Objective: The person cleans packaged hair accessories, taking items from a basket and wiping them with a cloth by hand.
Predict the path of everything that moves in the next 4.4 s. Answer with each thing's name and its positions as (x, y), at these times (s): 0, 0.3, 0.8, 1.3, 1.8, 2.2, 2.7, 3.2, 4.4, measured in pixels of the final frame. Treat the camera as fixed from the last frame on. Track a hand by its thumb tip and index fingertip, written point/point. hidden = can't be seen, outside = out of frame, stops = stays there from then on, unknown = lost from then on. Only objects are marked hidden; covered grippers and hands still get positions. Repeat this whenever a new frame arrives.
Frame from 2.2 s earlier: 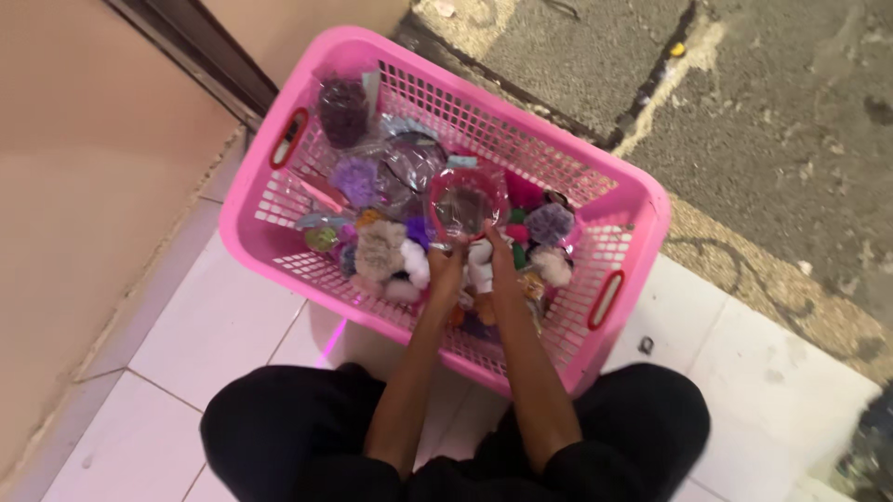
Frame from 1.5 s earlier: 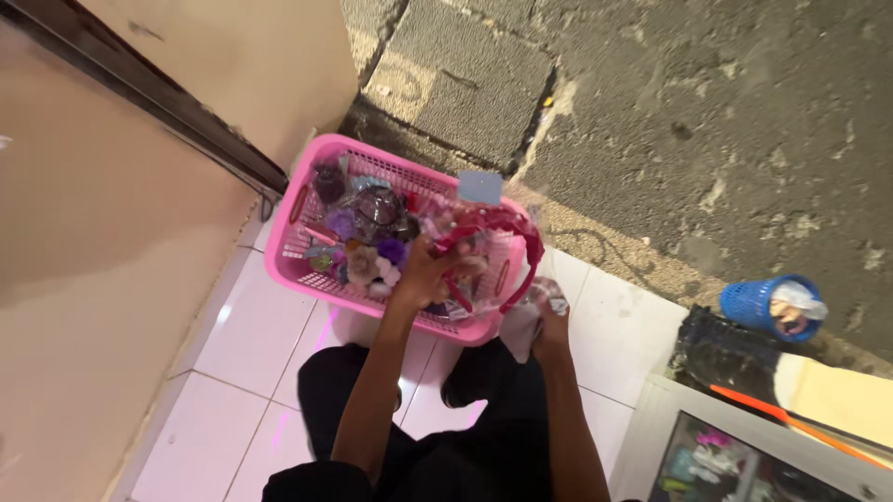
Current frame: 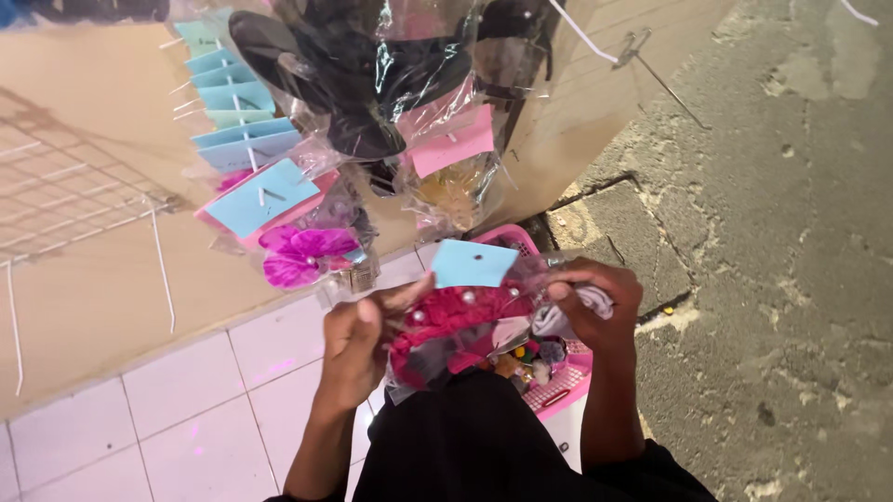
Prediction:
red ruffled headband in clear packet: (460, 323) (432, 323) (386, 349) (342, 360) (350, 369) (339, 375) (331, 372) (377, 332) (342, 371)
white cloth: (569, 310) (544, 320) (502, 333) (456, 340) (461, 343) (451, 338) (549, 258) (435, 342) (396, 382)
left hand: (363, 306)/(415, 291) (309, 330)/(361, 301) (255, 368)/(314, 335) (213, 381)/(272, 348) (254, 404)/(286, 330) (247, 381)/(293, 310) (254, 385)/(307, 311) (326, 420)/(366, 343) (289, 445)/(361, 373)
right hand: (557, 291)/(555, 280) (518, 315)/(520, 307) (478, 328)/(480, 320) (432, 322)/(438, 318) (441, 327)/(445, 323) (435, 315)/(437, 312) (545, 261)/(558, 247) (411, 367)/(418, 332) (364, 423)/(350, 354)

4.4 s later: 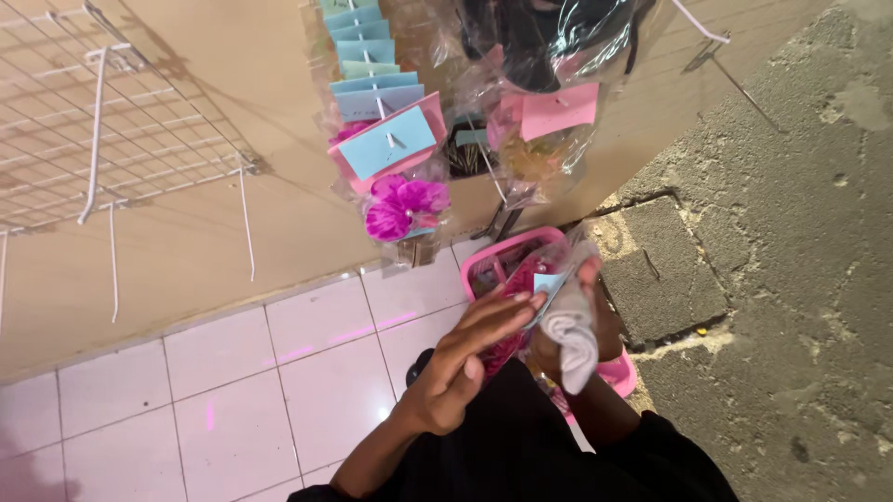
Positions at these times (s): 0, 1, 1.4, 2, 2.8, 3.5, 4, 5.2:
red ruffled headband in clear packet: (519, 304) (517, 311) (517, 283) (501, 313) (496, 313) (524, 256) (556, 274) (515, 271)
white cloth: (572, 318) (542, 317) (499, 348) (552, 285) (517, 308) (503, 336) (630, 353) (558, 280)
left hand: (480, 361)/(530, 309) (493, 339)/(523, 275) (463, 308)/(501, 252) (450, 310)/(490, 255) (452, 318)/(493, 259) (500, 350)/(526, 267) (572, 367)/(573, 287) (436, 250)/(490, 205)
right hand: (528, 358)/(533, 287) (513, 327)/(530, 291) (487, 364)/(487, 340) (537, 302)/(554, 269) (491, 331)/(496, 304) (491, 355)/(497, 330) (560, 380)/(570, 348) (514, 303)/(521, 281)

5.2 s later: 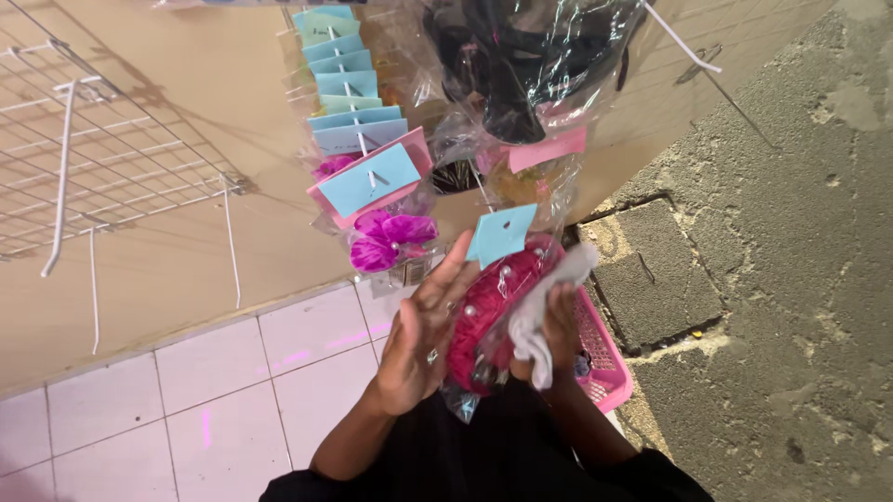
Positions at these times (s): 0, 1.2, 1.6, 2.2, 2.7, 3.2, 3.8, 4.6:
red ruffled headband in clear packet: (495, 307) (450, 305) (435, 306) (439, 328) (466, 342) (481, 337) (495, 336) (482, 380)
white cloth: (541, 310) (541, 304) (528, 323) (480, 402) (549, 309) (540, 315) (537, 375) (597, 321)
left hand: (406, 299)/(466, 242) (302, 293)/(361, 232) (280, 299)/(331, 232) (277, 321)/(316, 317) (343, 400)/(422, 343) (401, 428)/(462, 367) (494, 479)/(483, 313) (421, 341)/(455, 315)
right hand: (498, 333)/(504, 312) (511, 315)/(515, 300) (503, 346)/(503, 331) (475, 439)/(467, 424) (530, 338)/(527, 308) (523, 341)/(505, 317) (532, 382)/(529, 336) (600, 324)/(585, 300)

